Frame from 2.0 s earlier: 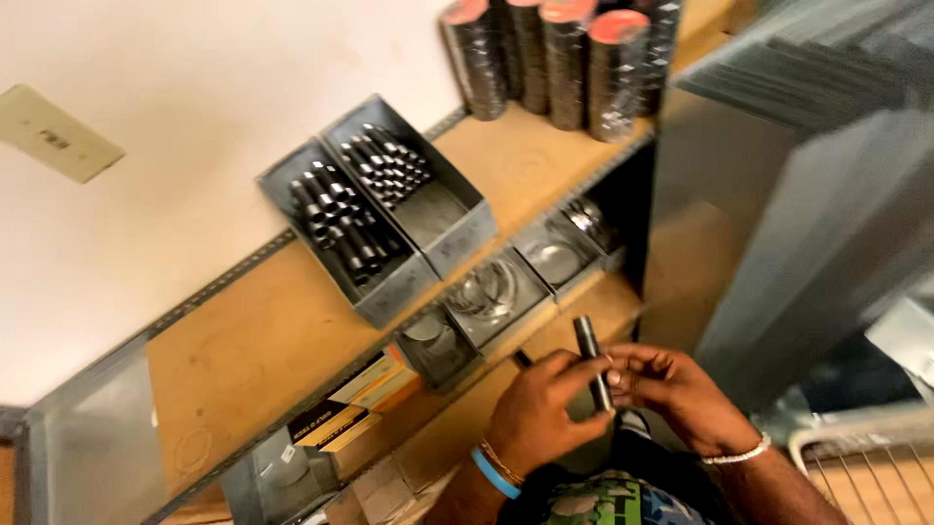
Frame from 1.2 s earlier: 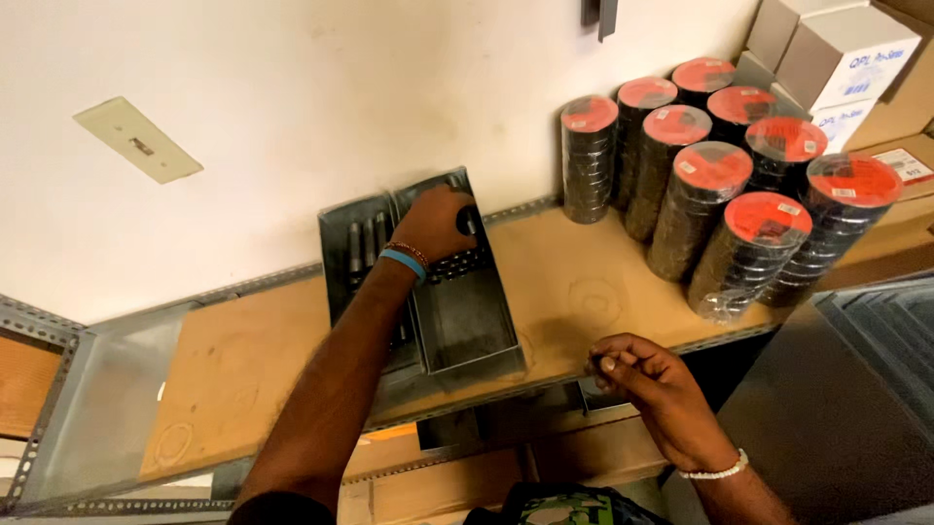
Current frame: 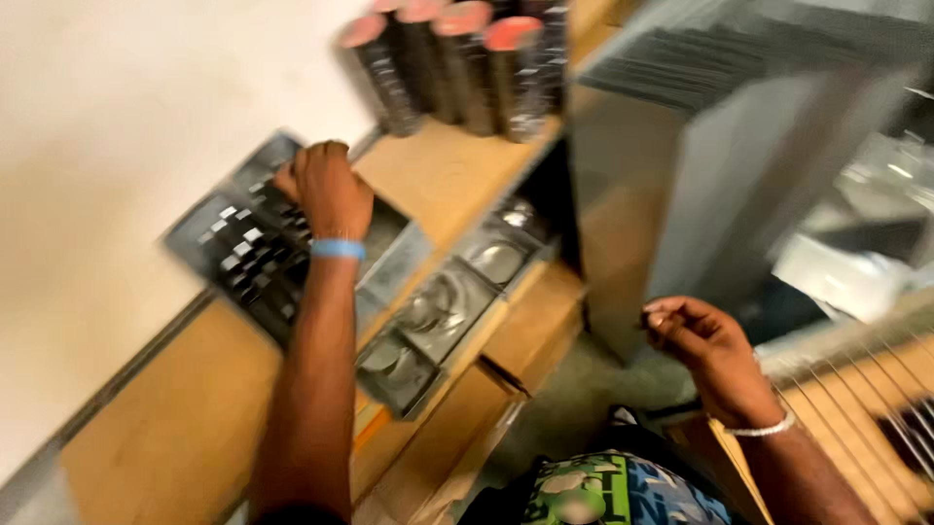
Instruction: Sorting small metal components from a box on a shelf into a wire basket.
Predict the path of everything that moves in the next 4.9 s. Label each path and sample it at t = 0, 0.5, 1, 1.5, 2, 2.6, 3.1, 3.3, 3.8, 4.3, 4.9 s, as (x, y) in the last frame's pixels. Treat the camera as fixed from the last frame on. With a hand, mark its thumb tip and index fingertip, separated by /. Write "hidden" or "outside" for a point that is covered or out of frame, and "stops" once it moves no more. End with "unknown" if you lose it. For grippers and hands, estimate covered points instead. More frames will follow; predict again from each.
black threaded pipe nipple: hidden hidden outside (880, 485) (638, 412) (328, 310) (296, 284) (296, 285) (284, 265) hidden hidden
left hand: (343, 180)/(350, 160) (697, 368)/(710, 345) (799, 440)/(802, 419) (763, 432)/(760, 401) (665, 461)/(650, 393) (382, 327)/(334, 289) (318, 312)/(278, 263) (306, 312)/(284, 287) (396, 284)/(373, 267) (619, 347)/(607, 315) (792, 448)/(787, 420)
right hand: (655, 322)/(648, 313) outside outside (858, 499)/(860, 486) (643, 415)/(631, 414) (498, 349)/(475, 351) (464, 261)/(446, 269) (460, 253)/(444, 260) (492, 255)/(482, 244) (698, 343)/(698, 322) outside/(926, 524)

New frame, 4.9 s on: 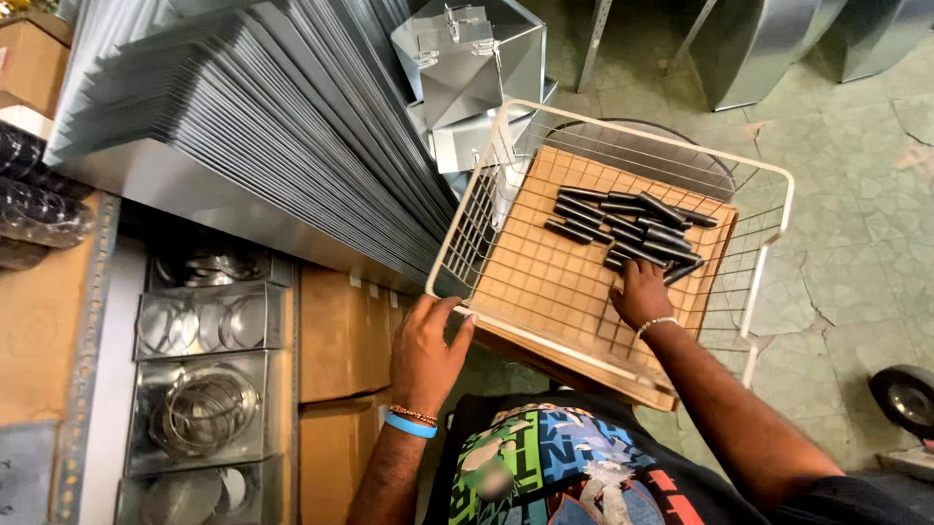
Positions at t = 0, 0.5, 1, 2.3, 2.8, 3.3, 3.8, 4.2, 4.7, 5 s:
black threaded pipe nipple: hidden (605, 281) (534, 272) outside hidden hidden hidden hidden hidden hidden
left hand: (471, 321)/(459, 302) (491, 334)/(476, 321) (438, 362)/(419, 339) outside (4, 467)/outside outside (286, 334)/(280, 329) (406, 327)/(395, 320) (487, 336)/(476, 329) (498, 341)/(488, 338)
right hand: (611, 293)/(626, 266) (612, 298)/(622, 273) (526, 287)/(526, 264) (59, 391)/(62, 399) (62, 342)/(65, 347) (136, 314)/(143, 313) (384, 281)/(389, 275) (565, 275)/(572, 260) (613, 286)/(620, 271) (609, 288)/(611, 277)

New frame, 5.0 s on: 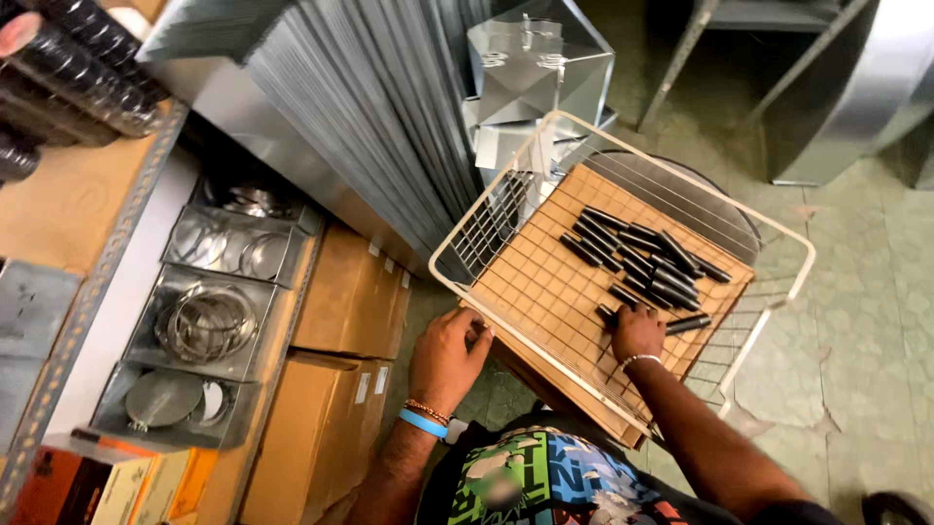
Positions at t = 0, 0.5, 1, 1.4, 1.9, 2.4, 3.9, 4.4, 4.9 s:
black threaded pipe nipple: (609, 316) (448, 317) (213, 340) outside (31, 315) hidden hidden hidden hidden
black threaded pipe nipple: hidden hidden hidden hidden hidden hidden (622, 302) (485, 289) (207, 336)
left hand: (491, 335)/(482, 329) (459, 372)/(440, 299) (226, 368)/(185, 340) (4, 315)/outside (33, 330)/(8, 315) outside (491, 287)/(491, 271) (455, 350)/(445, 287) (247, 364)/(201, 320)
right hand: (618, 325)/(624, 315) (462, 312)/(455, 301) (261, 342)/(254, 324) (168, 292)/(162, 298) (108, 234)/(106, 242) (131, 240)/(125, 243) (631, 316)/(640, 309) (490, 297)/(486, 290) (266, 327)/(260, 318)

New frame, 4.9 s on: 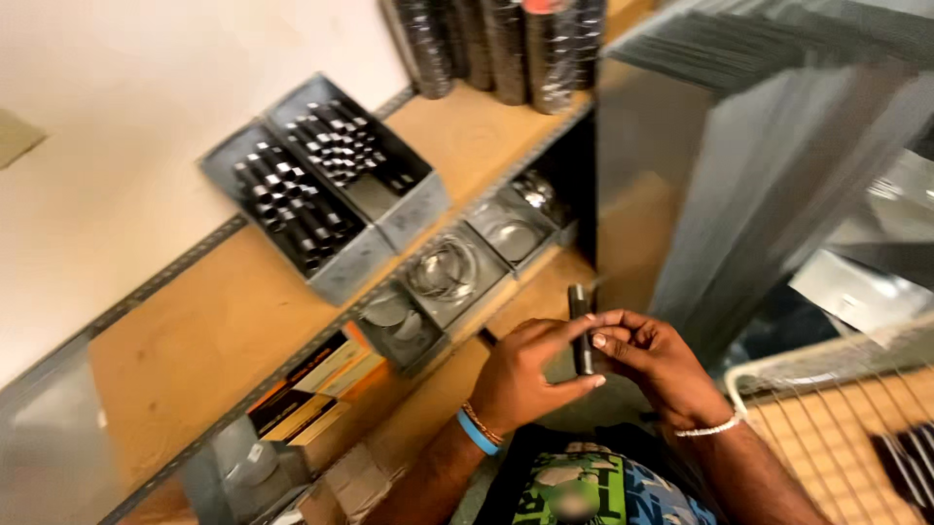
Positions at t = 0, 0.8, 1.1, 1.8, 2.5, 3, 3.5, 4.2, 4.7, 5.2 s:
black threaded pipe nipple: (581, 330) (364, 179) (370, 180) (383, 184) stops
black threaded pipe nipple: outside outside outside outside outside outside outside (579, 351) (328, 255) (306, 185)
left hand: (598, 377)/(593, 317) (381, 196)/(372, 172) (374, 210)/(366, 194) (464, 170)/(447, 144) (767, 381)/(790, 323) (889, 482)/(931, 428) (884, 496)/(866, 422) (590, 401)/(572, 343) (360, 282)/(330, 254) (330, 222)/(316, 198)
right hand: (597, 340)/(584, 324) (491, 175)/(481, 176) (489, 148)/(477, 149) (535, 177)/(529, 167) (869, 438)/(892, 426) outside outside (614, 333)/(598, 310) (545, 173)/(446, 178) (505, 92)/(426, 99)

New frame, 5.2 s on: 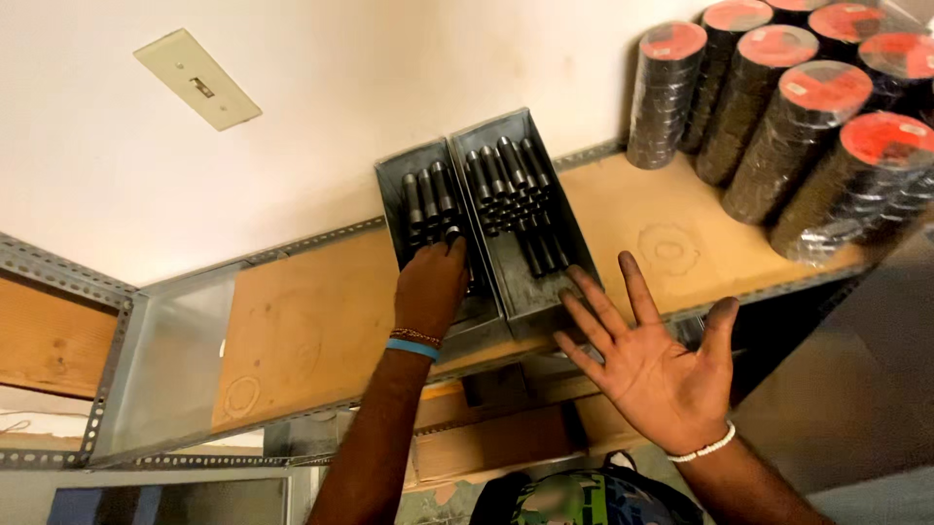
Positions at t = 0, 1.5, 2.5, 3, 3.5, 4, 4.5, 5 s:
black threaded pipe nipple: outside outside outside outside (614, 461) (546, 289) (536, 290) hidden
left hand: (462, 273)/(459, 244) outside outside outside outside/(632, 467) (561, 316)/(544, 297) (528, 284)/(533, 291) (519, 284)/(520, 286)
right hand: (736, 298)/(623, 251) outside outside outside (666, 517)/(649, 478) (696, 349)/(682, 342) (675, 303)/(666, 300) (700, 301)/(688, 297)

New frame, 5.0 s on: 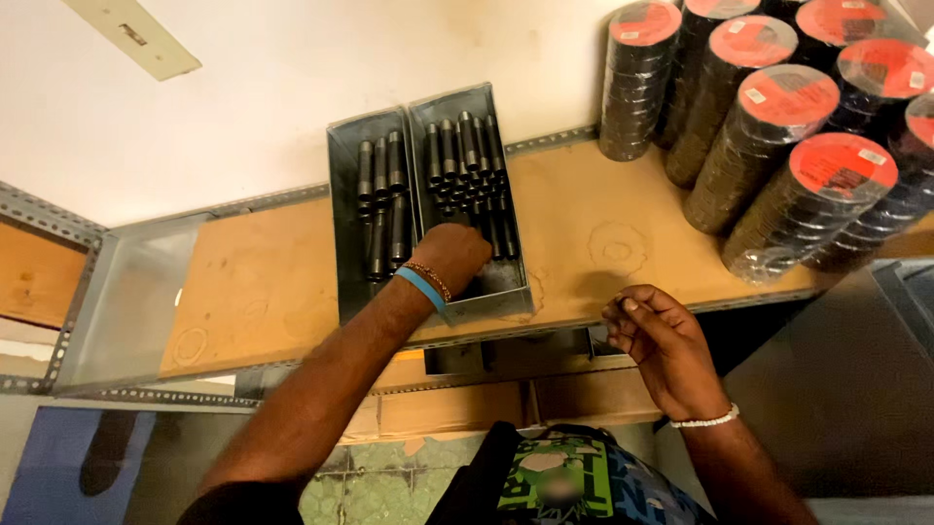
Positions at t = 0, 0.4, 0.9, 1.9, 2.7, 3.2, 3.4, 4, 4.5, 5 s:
black threaded pipe nipple: hidden hidden hidden outside outside outside outside (458, 232) hidden hidden
left hand: (468, 264)/(470, 265) (472, 269)/(474, 269) (489, 238)/(488, 241) outside outside outside outside (473, 271)/(468, 230) (461, 256)/(463, 246) (561, 352)/(575, 325)
right hand: (629, 304)/(620, 298) (651, 338)/(642, 331) (726, 502)/(721, 501) outside outside outside outside (638, 357)/(605, 348) (680, 335)/(647, 329) (744, 455)/(706, 422)

